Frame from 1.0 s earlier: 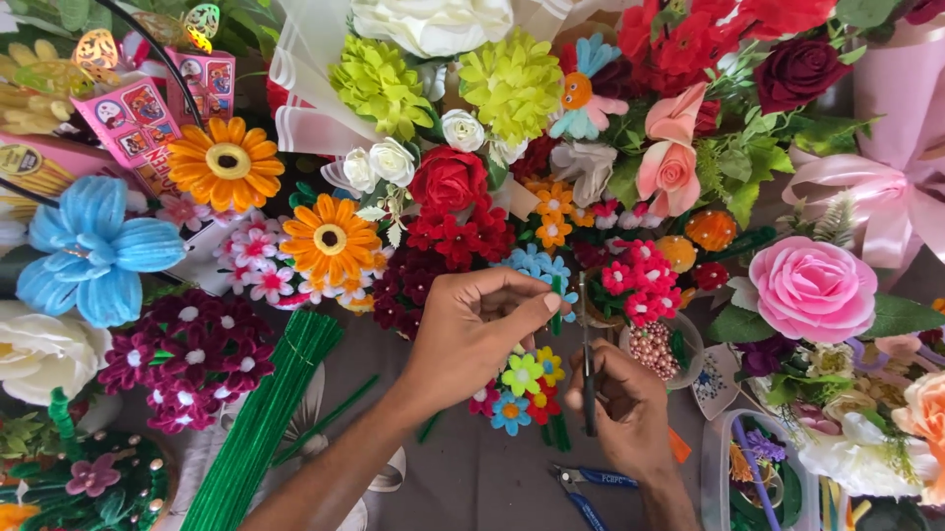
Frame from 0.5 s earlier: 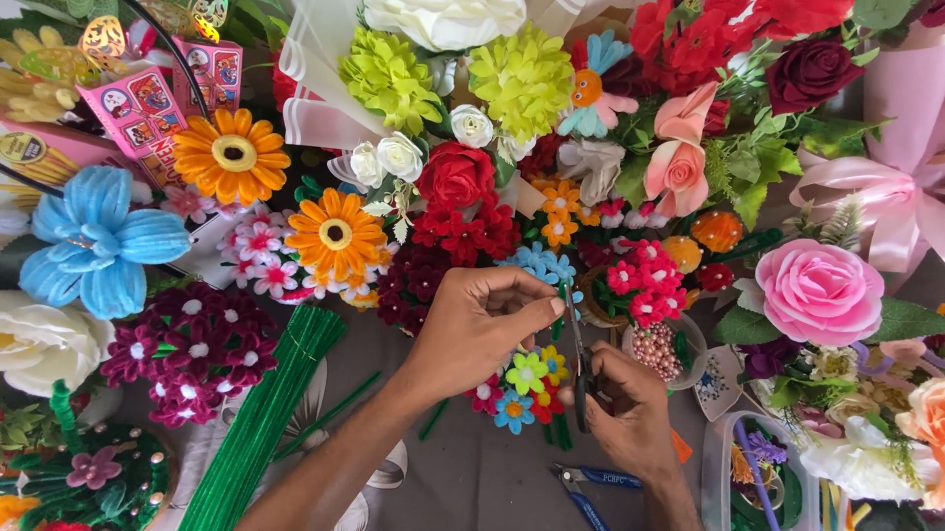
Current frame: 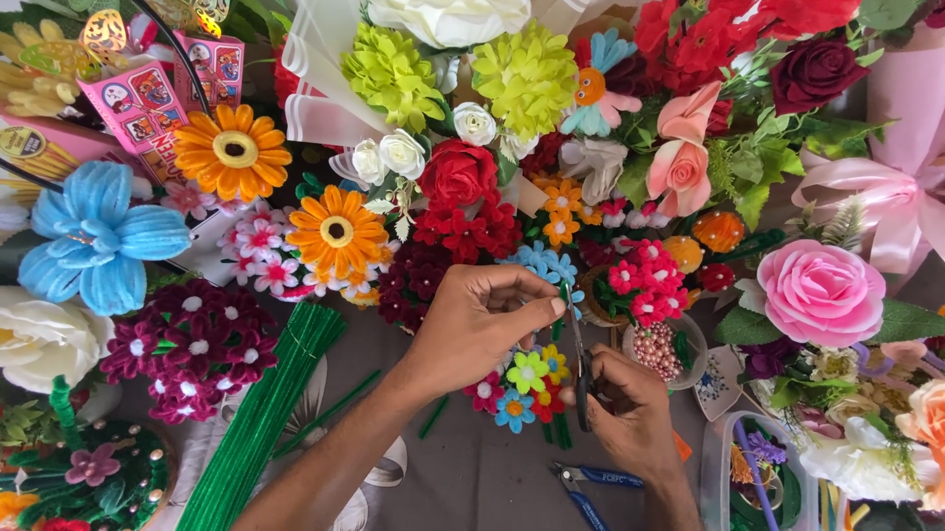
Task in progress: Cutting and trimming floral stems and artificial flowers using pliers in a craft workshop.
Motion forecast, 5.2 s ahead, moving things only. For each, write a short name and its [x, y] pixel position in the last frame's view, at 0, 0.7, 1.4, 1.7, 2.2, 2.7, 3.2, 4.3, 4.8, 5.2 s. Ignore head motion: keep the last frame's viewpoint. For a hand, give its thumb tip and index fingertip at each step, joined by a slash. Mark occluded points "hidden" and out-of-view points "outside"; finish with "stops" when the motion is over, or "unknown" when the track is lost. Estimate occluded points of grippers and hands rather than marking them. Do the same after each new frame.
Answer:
black-handled scissors: [579, 358] [578, 357] [580, 356] [592, 358] [623, 350] [629, 336] [622, 332] [577, 356] stops
short green pipe cleaner piece: [560, 304] [560, 304] [556, 304] [553, 300] [590, 320] [605, 330] [584, 313] [560, 301] stops
left hand: [557, 309]/[563, 308] [558, 307]/[562, 310] [556, 307]/[560, 307] [550, 303]/[557, 298] [584, 325]/[590, 323] [601, 338]/[607, 338] [579, 319]/[590, 316] [557, 307]/[566, 304] stops
right hand: [563, 392]/[596, 407] [564, 389]/[599, 409] [571, 390]/[579, 407] [576, 388]/[581, 402] [590, 371]/[599, 358] [590, 359]/[595, 366] [598, 361]/[590, 376] [564, 388]/[597, 405] stops

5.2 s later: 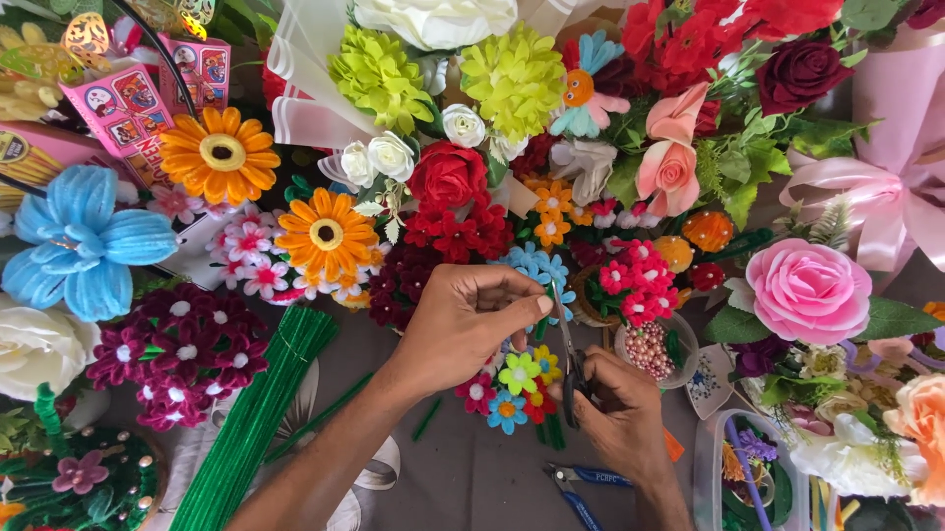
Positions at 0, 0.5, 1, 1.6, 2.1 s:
right hand: [560, 388]/[591, 406] [557, 388]/[599, 407] [562, 391]/[586, 409] [562, 391]/[582, 409] [570, 387]/[567, 394]

